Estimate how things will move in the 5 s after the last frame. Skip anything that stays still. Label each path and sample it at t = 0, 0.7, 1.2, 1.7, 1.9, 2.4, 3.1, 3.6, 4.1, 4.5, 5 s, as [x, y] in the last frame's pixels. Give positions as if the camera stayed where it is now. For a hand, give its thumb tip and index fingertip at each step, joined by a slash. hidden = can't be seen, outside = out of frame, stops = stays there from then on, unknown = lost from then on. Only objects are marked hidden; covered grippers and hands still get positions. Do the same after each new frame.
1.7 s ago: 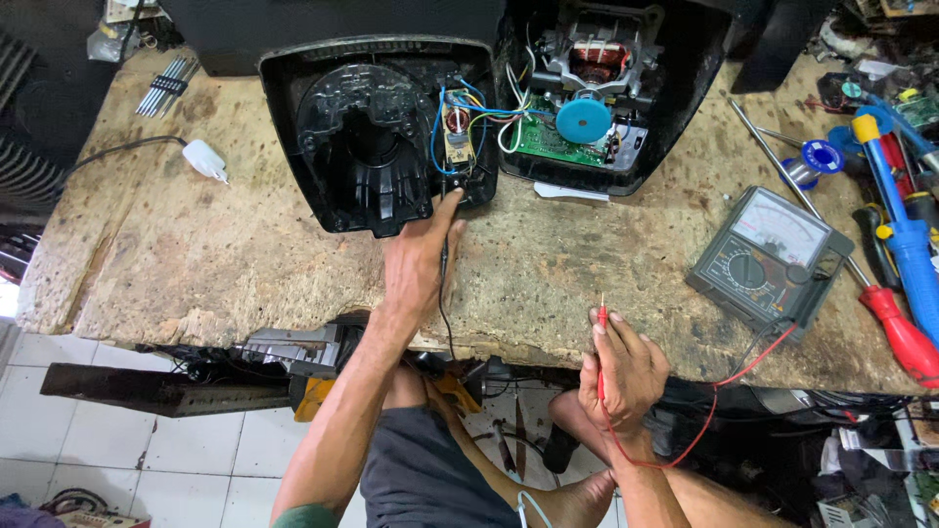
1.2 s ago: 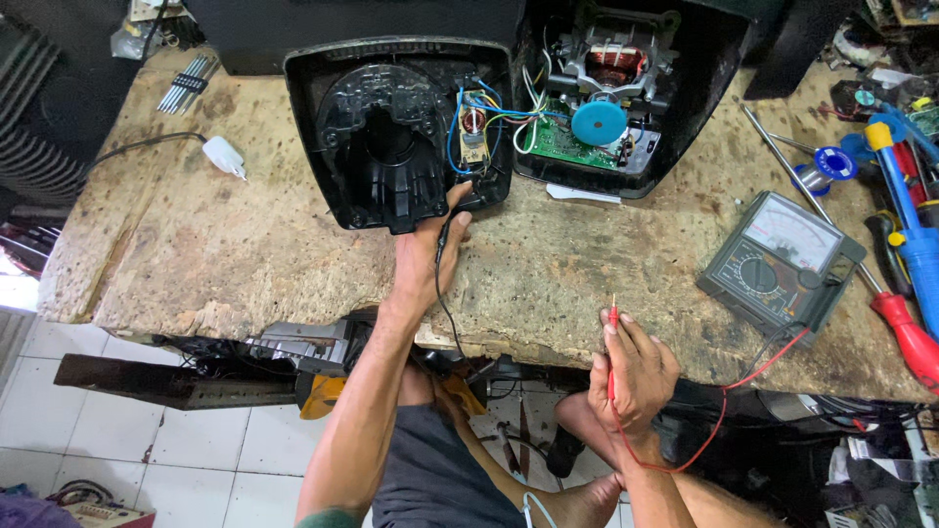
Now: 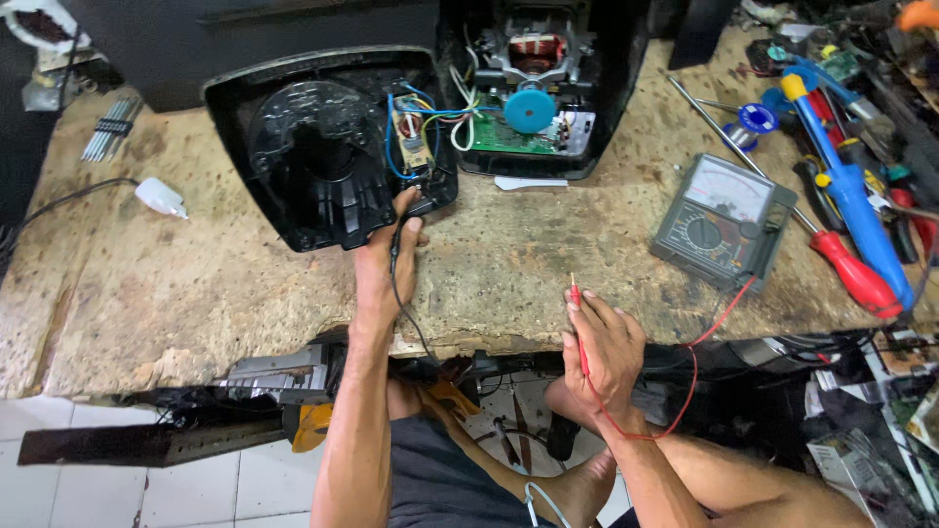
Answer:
red multimeter probe: [578, 320] [605, 151] [617, 139] [604, 146] [611, 145] [623, 152] [595, 154] [587, 151] [582, 148] [586, 148] [604, 155]
black multimeter probe: [399, 229] [399, 230] [396, 239] [398, 234] [392, 234] [402, 223] [396, 228] [417, 232] [412, 223] [413, 224] [418, 232]
black plastic appliance cover: [332, 145] [328, 144] [329, 146] [331, 146] [332, 144] [338, 136] [338, 136] [338, 136] [338, 136] [337, 160] [349, 153]
left hand: [411, 223]/[413, 193] [413, 218]/[412, 187] [410, 223]/[406, 191] [409, 222]/[410, 192] [408, 222]/[409, 193] [415, 221]/[418, 186] [408, 221]/[410, 190] [431, 229]/[425, 194] [431, 235]/[427, 195] [421, 234]/[423, 199] [432, 237]/[430, 226]
right hand: [566, 334]/[567, 309] [594, 139]/[590, 134] [623, 130]/[621, 136] [604, 142]/[608, 144] [613, 142]/[613, 139] [632, 144]/[631, 148] [599, 154]/[601, 150] [585, 155]/[589, 143] [584, 155]/[591, 141] [585, 154]/[593, 142] [596, 158]/[600, 147]

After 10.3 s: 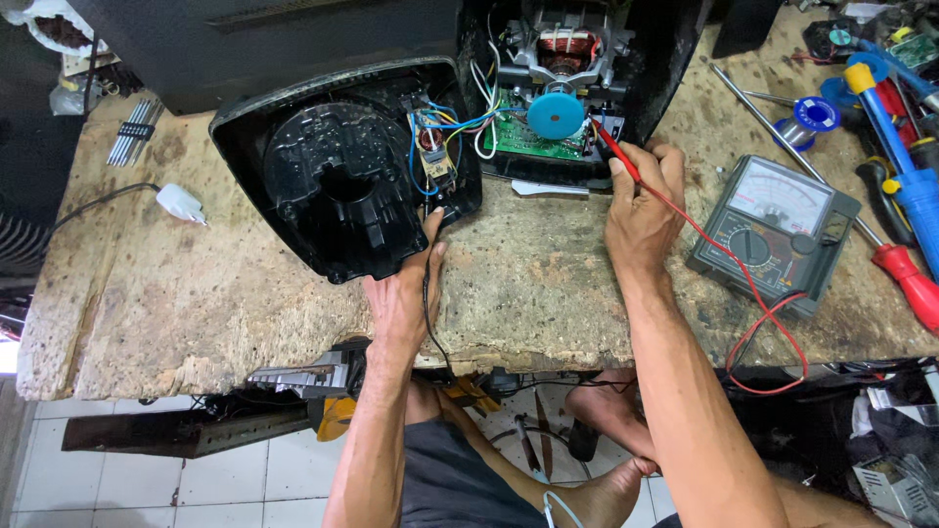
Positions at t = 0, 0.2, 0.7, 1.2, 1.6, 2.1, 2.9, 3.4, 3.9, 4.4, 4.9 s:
red multimeter probe: [616, 151] [616, 152] [618, 153] [616, 151] [616, 152] [615, 152] [638, 150] [581, 206] [588, 194] [586, 192] [581, 185]
black multimeter probe: [428, 254] [427, 255] [429, 254] [429, 255] [438, 246] [445, 234] stops
left hand: [438, 246]/[441, 213] [438, 246]/[441, 213] [438, 246]/[442, 213] [439, 246]/[443, 214] [449, 247]/[454, 212] [456, 240]/[457, 202] stops
right hand: [618, 158]/[621, 148] [619, 157]/[621, 148] [619, 157]/[621, 148] [619, 157]/[619, 147] [618, 157]/[619, 146] [618, 159]/[618, 147] [637, 159]/[636, 142] [580, 210]/[574, 202] [579, 205]/[580, 184] [578, 206]/[576, 183] [568, 214]/[568, 180]

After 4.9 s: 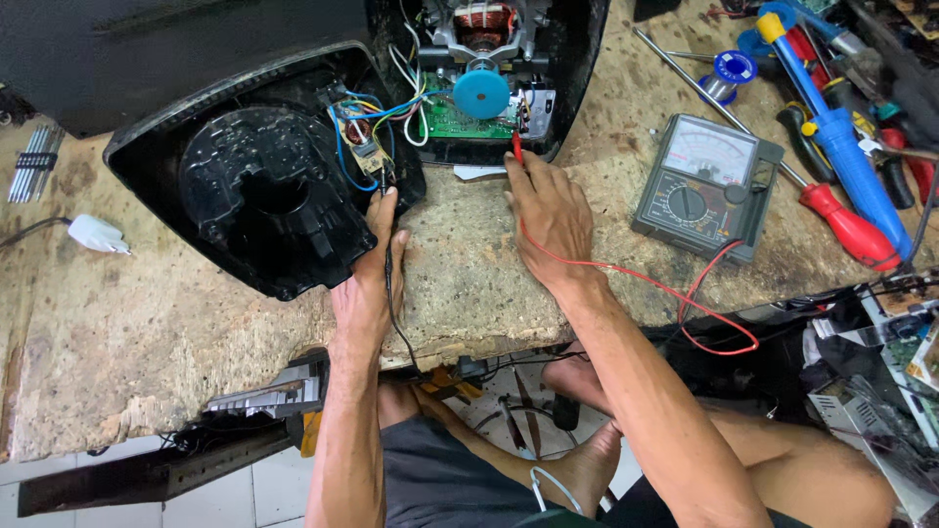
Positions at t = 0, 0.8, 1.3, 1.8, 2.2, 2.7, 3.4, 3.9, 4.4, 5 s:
right hand: [510, 193]/[506, 159] [512, 196]/[510, 161] [513, 199]/[511, 160] [505, 201]/[511, 155] [501, 205]/[507, 158] [493, 207]/[509, 162] [495, 200]/[510, 154] [488, 195]/[507, 148] [510, 186]/[508, 156] [515, 187]/[507, 159]

